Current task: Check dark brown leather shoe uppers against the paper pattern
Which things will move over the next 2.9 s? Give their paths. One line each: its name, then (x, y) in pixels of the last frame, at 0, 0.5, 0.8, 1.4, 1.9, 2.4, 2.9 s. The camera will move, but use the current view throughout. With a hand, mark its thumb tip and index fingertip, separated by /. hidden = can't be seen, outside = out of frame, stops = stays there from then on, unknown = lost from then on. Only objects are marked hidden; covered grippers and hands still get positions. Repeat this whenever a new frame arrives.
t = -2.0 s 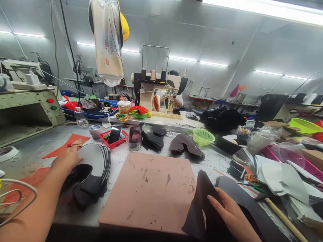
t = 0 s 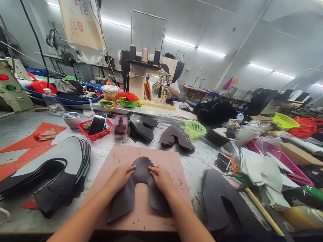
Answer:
dark brown leather shoe upper: (142, 173) (142, 172) (148, 175) (154, 174) (154, 176) (142, 173) (135, 174)
left hand: (132, 170)/(137, 167) (133, 171)/(136, 167) (144, 170)/(151, 166) (156, 180)/(158, 166) (156, 192)/(157, 165) (142, 169)/(144, 164) (131, 231)/(136, 205)
right hand: (152, 172)/(147, 167) (152, 171)/(147, 167) (154, 175)/(150, 171) (168, 203)/(165, 202) (171, 210)/(168, 211) (145, 164)/(142, 156) (133, 175)/(138, 159)

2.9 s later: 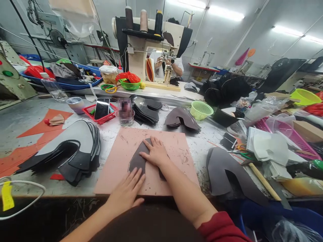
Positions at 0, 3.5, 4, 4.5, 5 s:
dark brown leather shoe upper: (141, 152) (185, 111) stops
dark brown leather shoe upper: (225, 165) (221, 160) (220, 162) (204, 166) (166, 156)
grey and black pattern piece: (80, 132) hidden hidden hidden (164, 174)
right hand: (140, 153)/(144, 140) (230, 156)/(223, 157) (232, 155)/(226, 152) (204, 176)/(199, 169) (176, 159)/(174, 159)

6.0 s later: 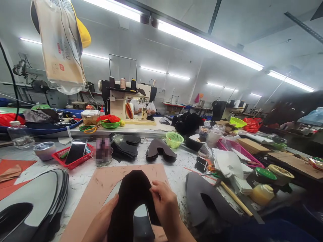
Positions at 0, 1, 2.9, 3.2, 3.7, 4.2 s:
dark brown leather shoe upper: (135, 190) (134, 206) (131, 223) (125, 194) (124, 201) (124, 201)
right hand: (155, 189)/(150, 193) (155, 199)/(152, 206) (145, 232)/(139, 222) (137, 194)/(134, 178) (135, 199)/(129, 191) (136, 200)/(129, 192)

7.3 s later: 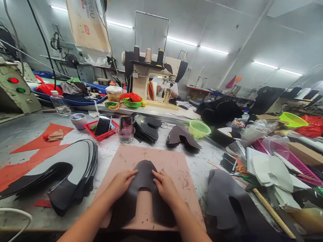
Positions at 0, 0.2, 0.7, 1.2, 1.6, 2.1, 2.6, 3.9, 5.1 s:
dark brown leather shoe upper: (145, 177) (145, 177) (145, 177) (145, 177) (145, 178) (145, 178) (144, 177) (157, 179) (140, 169)
left hand: (134, 176)/(139, 171) (133, 176)/(139, 171) (134, 176)/(140, 171) (134, 176)/(140, 171) (133, 176)/(139, 172) (133, 175)/(138, 171) (135, 175)/(139, 172) (157, 178)/(159, 172) (158, 199)/(163, 203)
right hand: (156, 180)/(150, 170) (155, 179)/(150, 170) (155, 180)/(149, 170) (155, 179)/(149, 170) (155, 180)/(150, 171) (154, 179)/(150, 170) (154, 179)/(150, 171) (174, 215)/(170, 213) (166, 202)/(165, 204)

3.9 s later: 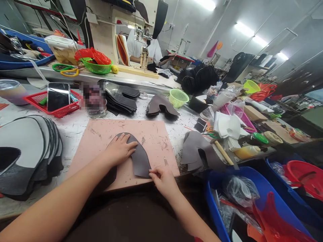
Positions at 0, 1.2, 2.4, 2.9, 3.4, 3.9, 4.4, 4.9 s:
dark brown leather shoe upper: (136, 151) (116, 145) (158, 102) stops
dark brown leather shoe upper: (198, 144) (198, 144) hidden (142, 152) (127, 153) (112, 155) (110, 147) (111, 149)
grey and black pattern piece: (24, 136) (24, 136) (112, 147) (114, 148) (116, 149) (107, 137) hidden hidden
left hand: (134, 149)/(137, 144) (136, 165)/(142, 168) unknown
right hand: (152, 174)/(148, 174) (143, 166)/(142, 168) (130, 162)/(125, 162) (145, 151)/(137, 144) (141, 157)/(119, 152) (127, 151)/(124, 140) (124, 145)/(117, 140) (125, 147)/(117, 143)

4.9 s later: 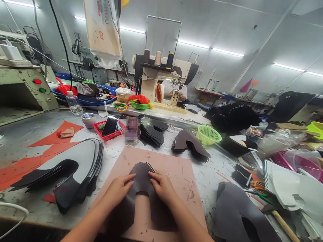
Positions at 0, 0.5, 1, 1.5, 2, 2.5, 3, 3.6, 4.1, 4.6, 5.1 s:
dark brown leather shoe upper: (142, 182) (142, 181) (142, 181) (154, 181) (157, 181) (153, 178) (157, 180) (143, 173) (139, 171) (136, 172) (135, 175)
left hand: (133, 181)/(137, 174) (134, 180)/(138, 174) (133, 179)/(137, 174) (151, 178)/(154, 170) (158, 185)/(161, 171) (160, 192)/(161, 174) (166, 194)/(161, 169) (138, 181)/(137, 172) (150, 214)/(155, 185) (159, 212)/(156, 184) (159, 222)/(156, 186)
right hand: (152, 180)/(146, 172) (152, 180)/(147, 172) (153, 180)/(147, 173) (163, 198)/(161, 194) (173, 215)/(171, 217) (173, 218)/(171, 220) (179, 237)/(167, 216) (174, 201)/(167, 188) (173, 200)/(165, 187) (171, 190)/(166, 179) (164, 191)/(163, 190)

